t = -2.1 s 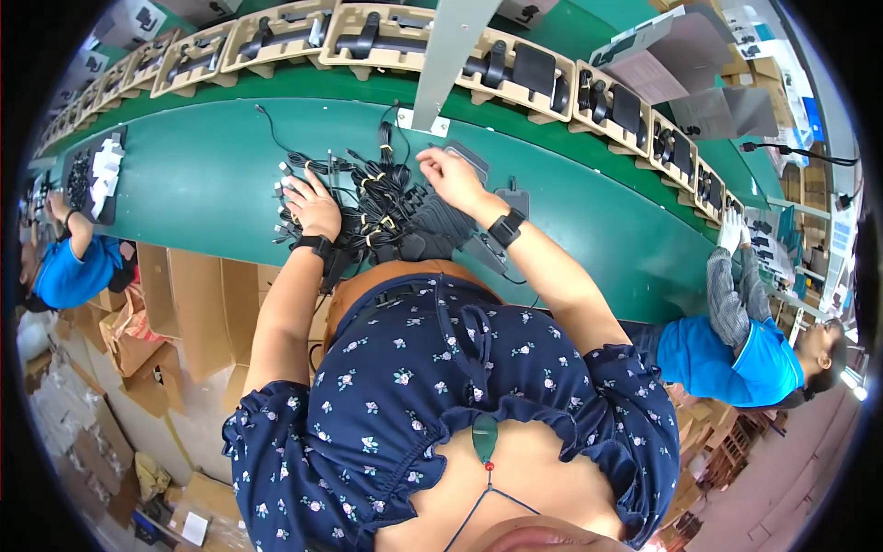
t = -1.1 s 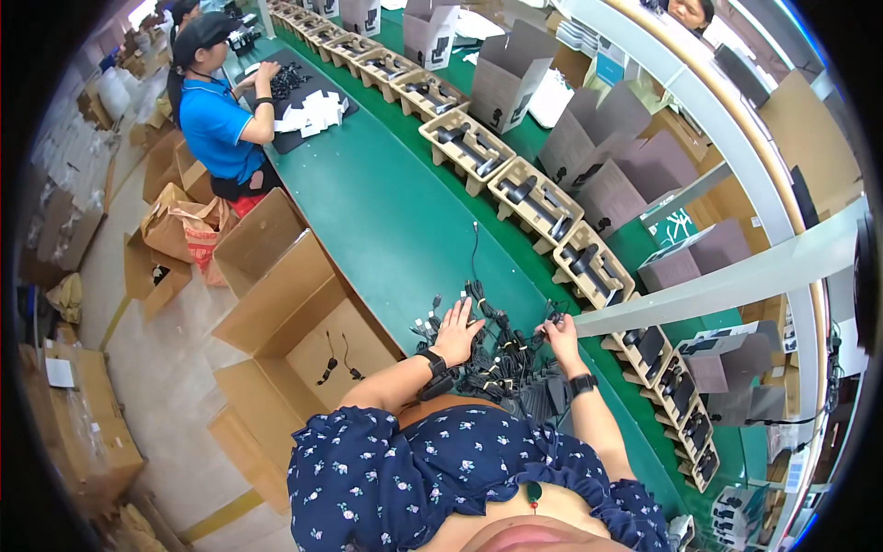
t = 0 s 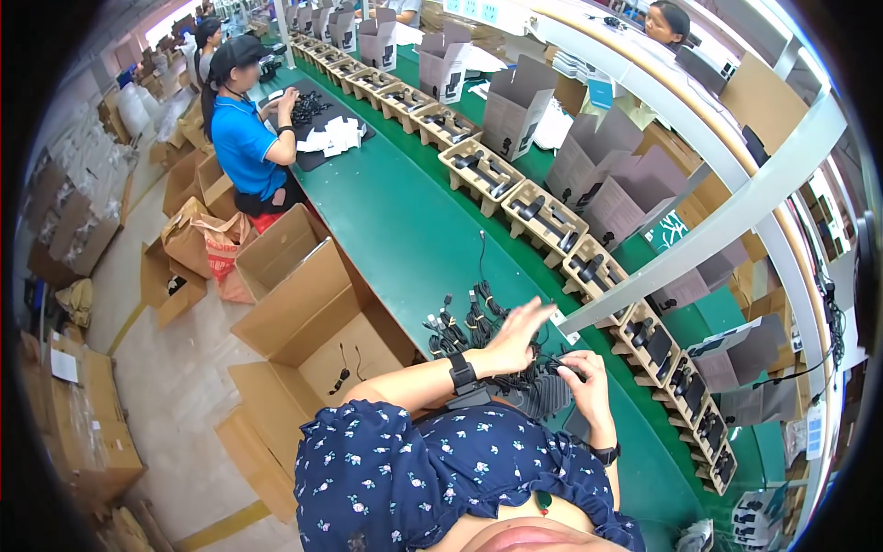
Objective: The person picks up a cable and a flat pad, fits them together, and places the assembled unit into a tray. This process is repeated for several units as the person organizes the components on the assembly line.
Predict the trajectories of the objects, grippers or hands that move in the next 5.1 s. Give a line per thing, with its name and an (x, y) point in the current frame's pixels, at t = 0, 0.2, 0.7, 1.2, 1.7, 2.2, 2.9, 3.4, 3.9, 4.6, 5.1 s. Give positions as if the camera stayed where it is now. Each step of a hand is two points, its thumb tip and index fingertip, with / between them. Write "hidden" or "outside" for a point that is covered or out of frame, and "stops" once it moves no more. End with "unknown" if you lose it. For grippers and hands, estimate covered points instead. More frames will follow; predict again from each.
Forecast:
coiled black cable: (557, 364) (573, 355) (560, 354) (523, 382) (620, 344) (654, 331) (648, 318) (649, 320) (651, 327) stops
flat dark square pad: (583, 404) (583, 404) (583, 404) (583, 404) (583, 404) (583, 404) (583, 404) (583, 404) (563, 396) (593, 371) (638, 320)
left hand: (528, 345)/(551, 312) (546, 371)/(568, 344) (551, 351)/(556, 353) (538, 376)/(529, 387) (464, 309)/(466, 294) (436, 320)/(438, 295) (432, 319)/(434, 293) (435, 315)/(437, 291) (438, 315)/(439, 291) (488, 318)/(503, 312) (492, 350)/(507, 344)
right hand: (564, 371)/(568, 361) (578, 358)/(577, 354) (570, 352)/(569, 349) (524, 393)/(531, 358) (605, 366)/(608, 356) (656, 336)/(658, 339) (639, 332)/(648, 328) (643, 336)/(647, 332) (545, 423)/(568, 390) (583, 389)/(592, 378) (657, 319)/(659, 303)

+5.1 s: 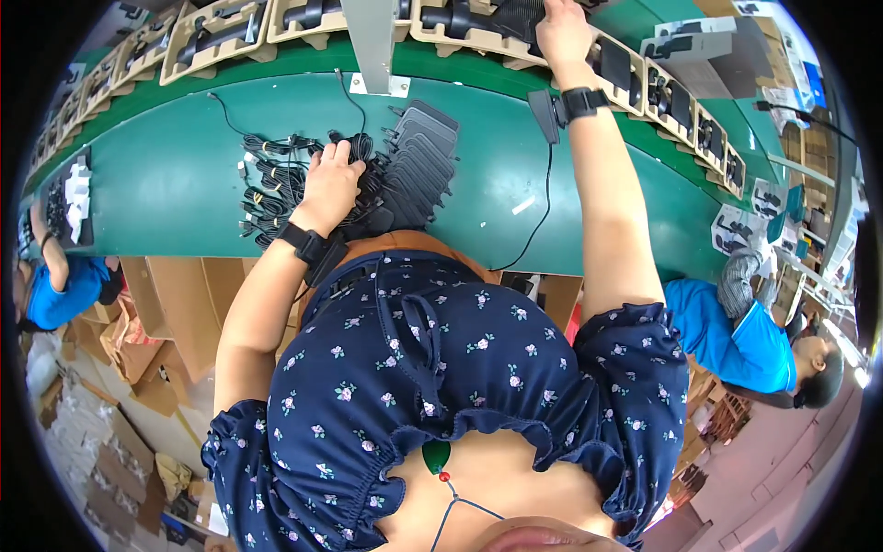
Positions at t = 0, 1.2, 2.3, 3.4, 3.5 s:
flat dark square pad: (519, 18) (488, 1) stops
coiled black cable: (357, 148) (397, 115) (481, 11) (476, 4) (476, 4)
left hand: (353, 190)/(362, 167) (394, 171)/(377, 131) (271, 226)/(241, 200) stops
right hand: (550, 5)/outside (403, 112)/(388, 114) (482, 16)/(489, 16) (469, 11)/(483, 7) (472, 11)/(485, 8)

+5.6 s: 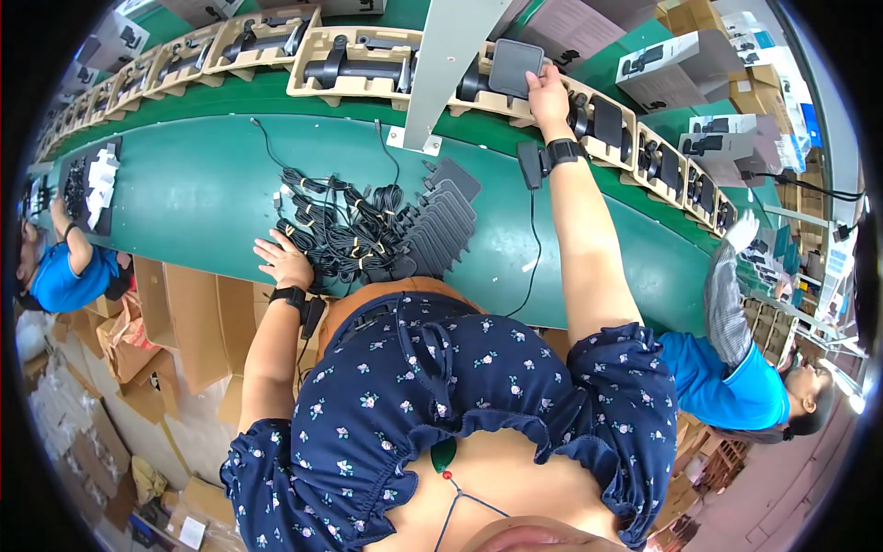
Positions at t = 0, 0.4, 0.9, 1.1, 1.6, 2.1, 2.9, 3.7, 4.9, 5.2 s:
flat dark square pad: (515, 68) (534, 83) stops
coiled black cable: (389, 197) (389, 197) (377, 197) (388, 188) (425, 127) (404, 196) (496, 70) (482, 71) (479, 77) (478, 79)
left hand: (296, 259)/(271, 228) (299, 256)/(275, 227) (307, 257)/(278, 226) (297, 247)/(275, 217) (416, 222)/(415, 231) (382, 207)/(387, 204) (286, 238)/(269, 207) (276, 240)/(262, 209) (282, 226)/(267, 203) (282, 220)/(267, 198)
right hand: (526, 78)/(540, 74) (469, 141)/(477, 146) (372, 210)/(384, 202) (387, 197)/(390, 193) (417, 137)/(407, 144) (410, 210)/(416, 185) (494, 86)/(503, 75) (480, 81)/(485, 76) (391, 160)/(399, 151) (405, 157)/(413, 149)

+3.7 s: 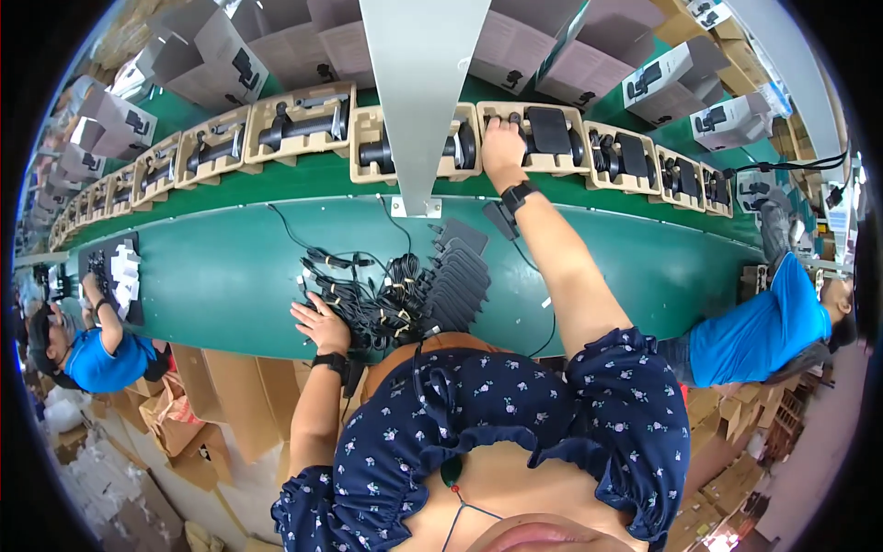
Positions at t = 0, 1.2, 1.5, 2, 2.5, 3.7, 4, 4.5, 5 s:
coiled black cable: (494, 124) (501, 136) stops
flat dark square pad: (464, 237) hidden hidden (436, 279) (386, 267) (444, 126) (452, 130) stops
coiled black cable: (404, 269) (404, 269) (404, 269) (404, 269) (404, 269) (404, 269) (404, 269) (384, 255) (381, 250)
left hand: (328, 319)/(308, 293) (331, 304)/(311, 285) (328, 298)/(309, 280) (358, 291)/(340, 271) (380, 284)/(387, 268) (307, 308)/(286, 285) (308, 309)/(286, 284) (313, 299)/(290, 278) (310, 290)/(291, 273)
right hand: (493, 132)/(496, 125) (424, 226)/(430, 215) (440, 223)/(445, 214) (428, 268)/(434, 262) (401, 269)/(416, 234) (460, 138)/(480, 119) (420, 205)/(424, 201) (386, 257)/(375, 242) (386, 267)/(387, 253)

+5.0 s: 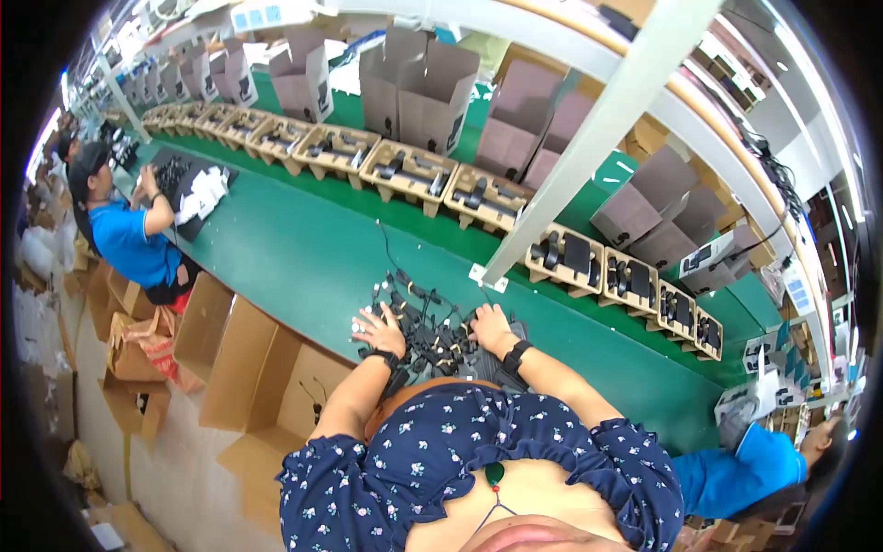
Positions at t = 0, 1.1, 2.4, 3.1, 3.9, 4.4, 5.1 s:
coiled black cable: (473, 324) (479, 320) (456, 322) (555, 238) (540, 237) (546, 238) (573, 262)
left hand: (392, 327)/(383, 303) (471, 310)/(471, 301) (443, 326)/(450, 325) (365, 333)/(365, 300) (357, 333)/(357, 301) (356, 327)/(356, 296) (355, 322)/(356, 290)
right hand: (474, 338)/(479, 328) (485, 333)/(489, 323) (453, 337)/(459, 319) (554, 245)/(563, 248) (539, 244)/(548, 239) (544, 245)/(548, 239) (464, 337)/(477, 340)

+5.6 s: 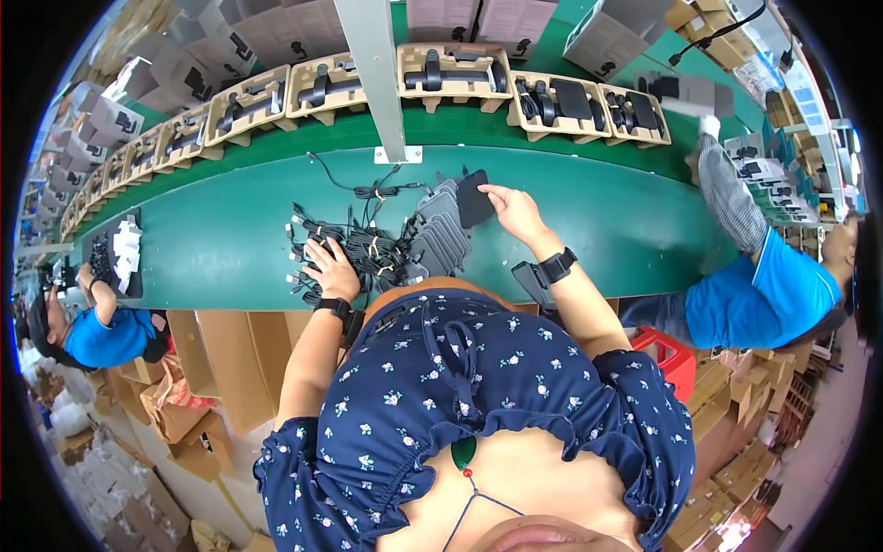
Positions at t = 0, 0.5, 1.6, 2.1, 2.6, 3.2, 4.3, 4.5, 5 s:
flat dark square pad: (473, 199) (485, 81) (509, 71) (509, 71) (509, 71) (509, 71) (509, 71) (509, 71) hidden
coiled black cable: (375, 192) (375, 192) (380, 189) (373, 190) (384, 161) (411, 231) (486, 129) (488, 103) hidden
left hand: (344, 270)/(327, 237) (343, 271)/(328, 240) (343, 273)/(329, 245) (333, 251)/(315, 220) (380, 174)/(396, 172) (412, 194)/(416, 202) (313, 261)/(294, 242) (315, 273)/(295, 245) (320, 269)/(302, 250)
right hand: (493, 198)/(486, 188) (506, 81)/(519, 89) (390, 205)/(394, 196) (371, 209)/(380, 200) (388, 166)/(392, 165) (399, 227)/(402, 207) (484, 138)/(489, 132) (490, 110)/(494, 105) (485, 76)/(486, 75)

